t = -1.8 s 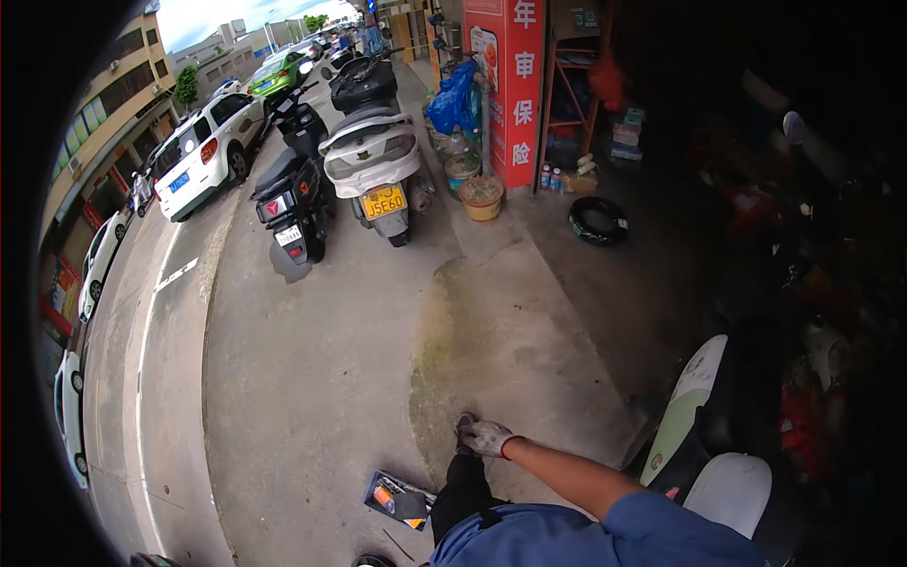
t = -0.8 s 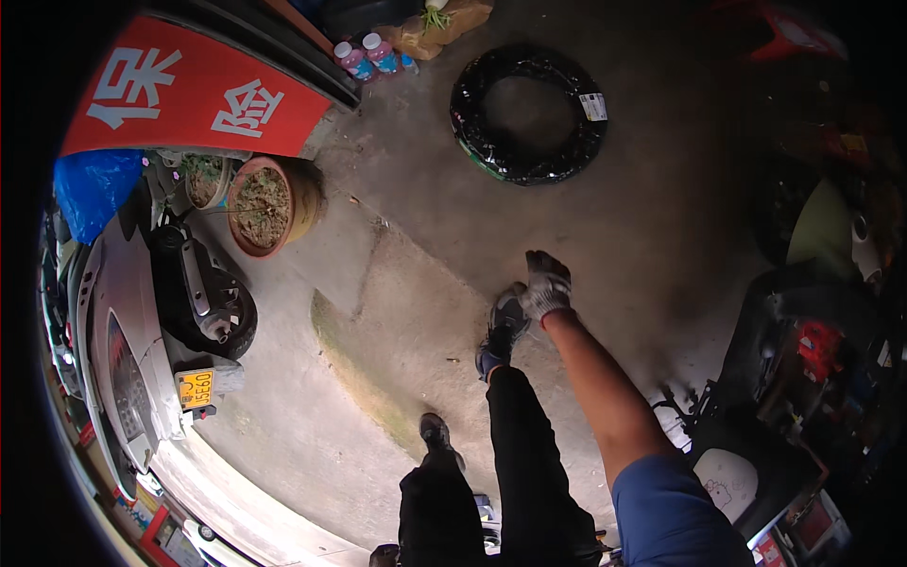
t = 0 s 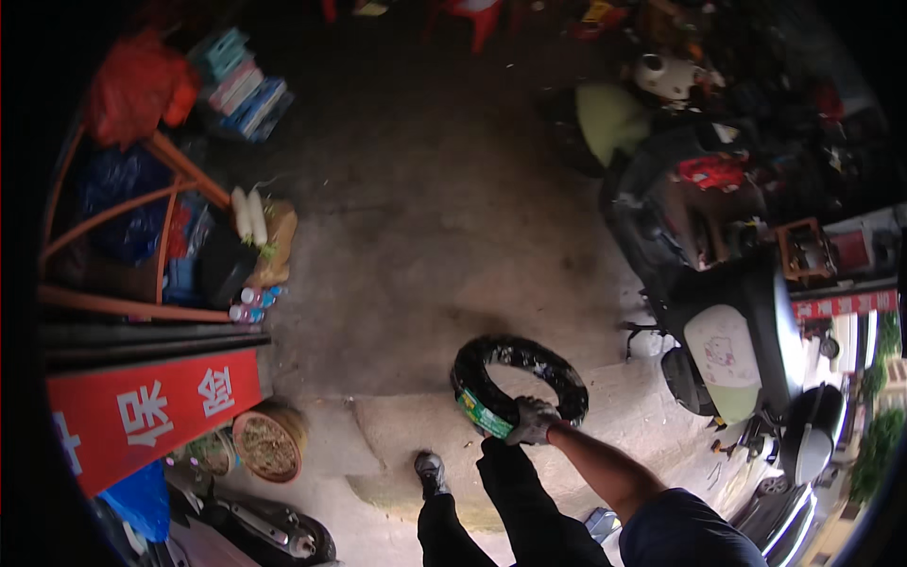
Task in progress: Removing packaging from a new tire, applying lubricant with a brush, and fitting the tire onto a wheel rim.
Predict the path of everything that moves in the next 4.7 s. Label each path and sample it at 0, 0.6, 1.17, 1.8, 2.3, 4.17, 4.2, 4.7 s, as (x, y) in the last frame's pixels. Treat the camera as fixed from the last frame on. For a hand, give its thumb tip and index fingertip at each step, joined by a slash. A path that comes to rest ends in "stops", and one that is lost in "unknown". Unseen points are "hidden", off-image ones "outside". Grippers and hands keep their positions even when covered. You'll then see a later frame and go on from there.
black scooter tire: (519, 386) outside outside (701, 530) (742, 485) (710, 339) (710, 339) (723, 333)
black and silver foil tire wrapping: (519, 386) outside outside (702, 529) (743, 482) (710, 339) (710, 339) (723, 333)
left hand: outside (495, 444)/(489, 445) (694, 493)/(690, 488) (734, 483)/(729, 480) (770, 408)/(765, 405) (733, 346)/(726, 340) (733, 345)/(726, 340) (744, 331)/(738, 330)
right hand: (511, 443)/(523, 407) outside outside (723, 525)/(709, 529) (748, 479)/(742, 483) (801, 265)/(801, 262) (800, 263)/(799, 260) (791, 263)/(789, 260)

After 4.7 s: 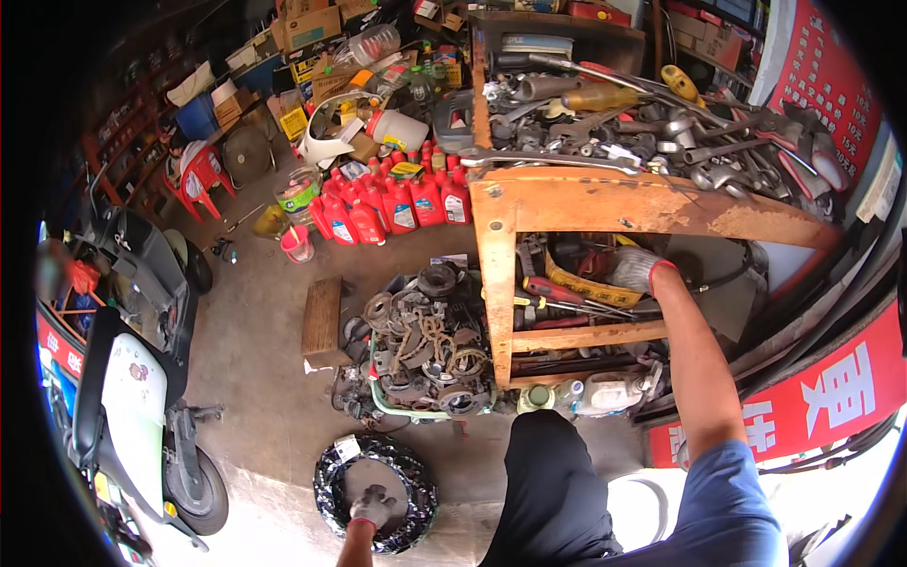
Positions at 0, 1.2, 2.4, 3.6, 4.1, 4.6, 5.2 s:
black scooter tire: (376, 492) (376, 492) (388, 492) (388, 490) (386, 492) (387, 500) (390, 505)
black and silver foil tire wrapping: (376, 492) (376, 492) (388, 492) (388, 490) (386, 492) (387, 500) (390, 505)
left hand: (393, 500)/(382, 492) (394, 507)/(391, 498) (338, 480)/(315, 464) (339, 483)/(314, 462) (344, 475)/(328, 446) (329, 488)/(314, 467) (338, 486)/(321, 462)
right hand: (610, 281)/(611, 276) (398, 488)/(393, 477) (357, 511)/(352, 503) (354, 516)/(356, 515) (371, 529)/(374, 527) (376, 539)/(382, 537) (355, 528)/(353, 521)

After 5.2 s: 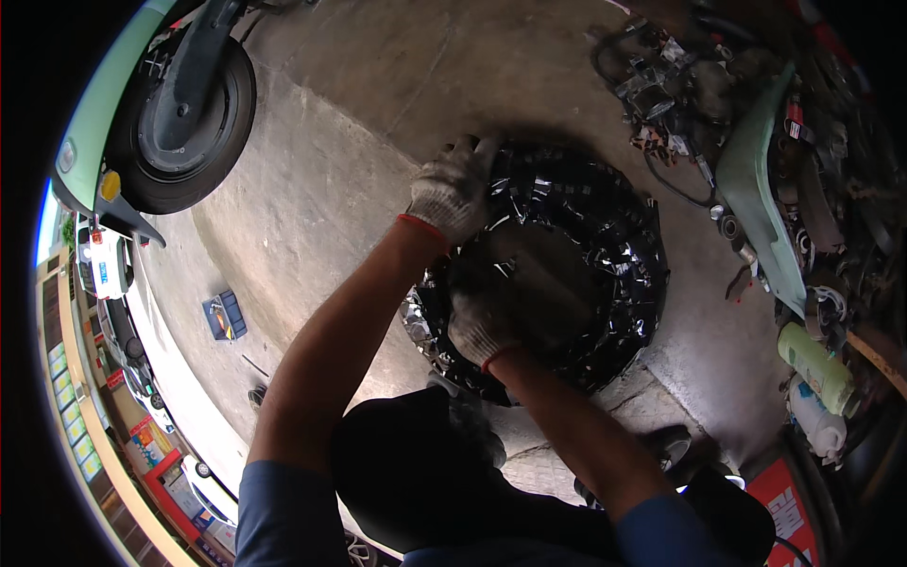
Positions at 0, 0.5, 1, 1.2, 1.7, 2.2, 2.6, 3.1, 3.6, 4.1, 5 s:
left hand: (490, 200)/(491, 134) (498, 204)/(496, 139) (570, 195)/(610, 137) (491, 219)/(476, 149) (488, 213)/(482, 153) (490, 207)/(476, 131) (480, 201)/(469, 150) (502, 202)/(490, 121) (482, 206)/(466, 147) (488, 221)/(467, 155) (482, 232)/(472, 153)
right hand: (459, 290)/(462, 271) (462, 314)/(462, 305) (470, 264)/(477, 248) (488, 264)/(485, 246) (485, 329)/(492, 327) (473, 256)/(479, 250) (467, 316)/(474, 316) (465, 239)/(470, 231) (468, 271)/(477, 262) (480, 283)/(487, 275) (505, 310)/(509, 313)

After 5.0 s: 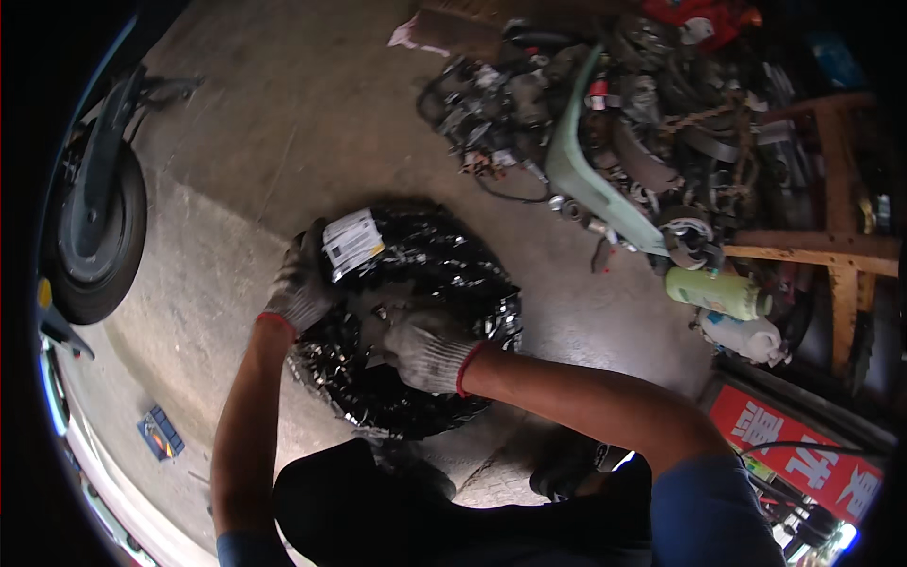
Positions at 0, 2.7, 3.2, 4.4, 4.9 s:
black scooter tire: (405, 318) (399, 322) (382, 338) (385, 346) (409, 366)
black and silver foil tire wrapping: (405, 318) (399, 322) (382, 338) (412, 343) (419, 360)
left hand: (352, 287)/(328, 220) (347, 283)/(359, 278) (303, 301)/(306, 276) (392, 332)/(397, 299) (441, 348)/(456, 324)

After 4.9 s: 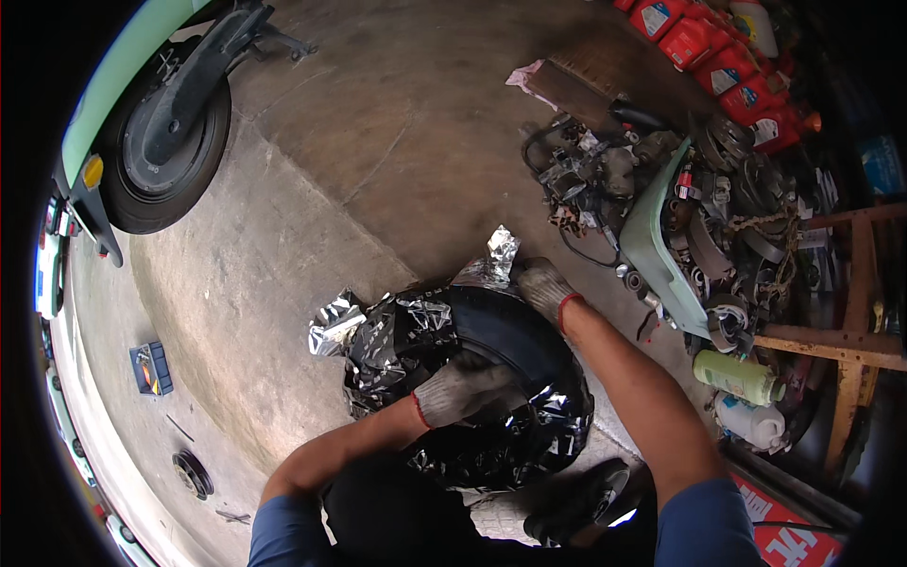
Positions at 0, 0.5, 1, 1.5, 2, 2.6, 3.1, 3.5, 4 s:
black scooter tire: (471, 383) (438, 355) (310, 318) (279, 299) (276, 278) (295, 255) (339, 306) (331, 370) (267, 541)
black and silver foil tire wrapping: (461, 383) (488, 263) (486, 299) (461, 330) (410, 325) (419, 341) (424, 384) (429, 415) outside
left hand: (507, 372)/(523, 355) (400, 403)/(439, 348) (179, 308)/(223, 285) (207, 306)/(166, 265) (208, 276)/(172, 222) (222, 265)/(183, 182) (282, 394)/(197, 307) (273, 455)/(202, 330) (132, 540)/(90, 418)
right hand: (507, 267)/(502, 274) (526, 232)/(526, 228) (588, 230)/(590, 212) (522, 344)/(509, 299) (432, 292)/(443, 239) (458, 273)/(454, 255) (458, 332)/(468, 307) (480, 400)/(486, 384) outside

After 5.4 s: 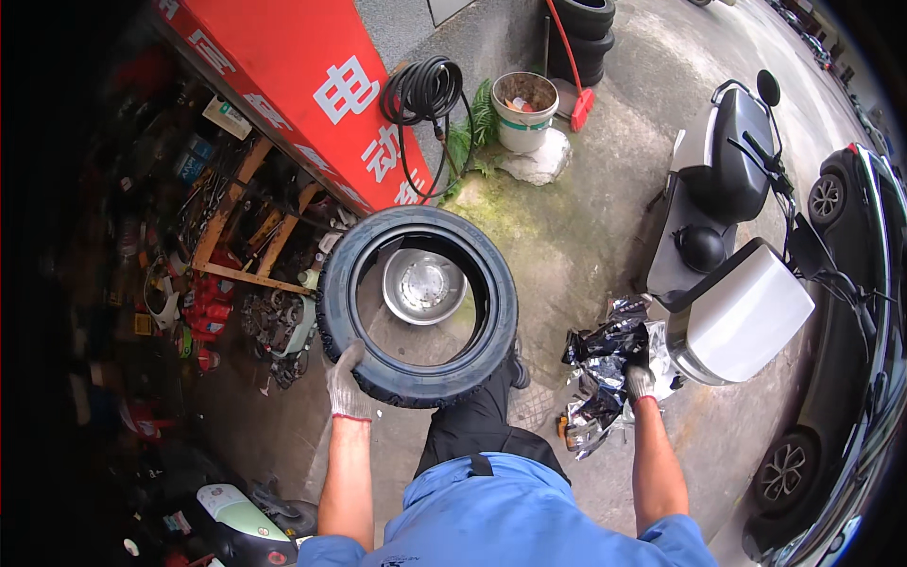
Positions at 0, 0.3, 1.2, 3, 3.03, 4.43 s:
black scooter tire: (417, 306) (486, 236) (542, 125) (531, 106) (530, 105) (529, 78)
black and silver foil tire wrapping: (612, 371) (638, 312) (612, 86) (522, 95) (522, 87) (522, 68)
left hand: (356, 345)/(358, 335) (431, 259)/(432, 259) (524, 137)/(488, 143) (539, 87)/(512, 111) (539, 86)/(511, 110) (545, 62)/(506, 65)
right hand: (628, 366)/(628, 361) (666, 309)/(673, 295) (620, 81)/(620, 75) (517, 102)/(512, 100) (519, 96)/(513, 93) (554, 90)/(540, 93)

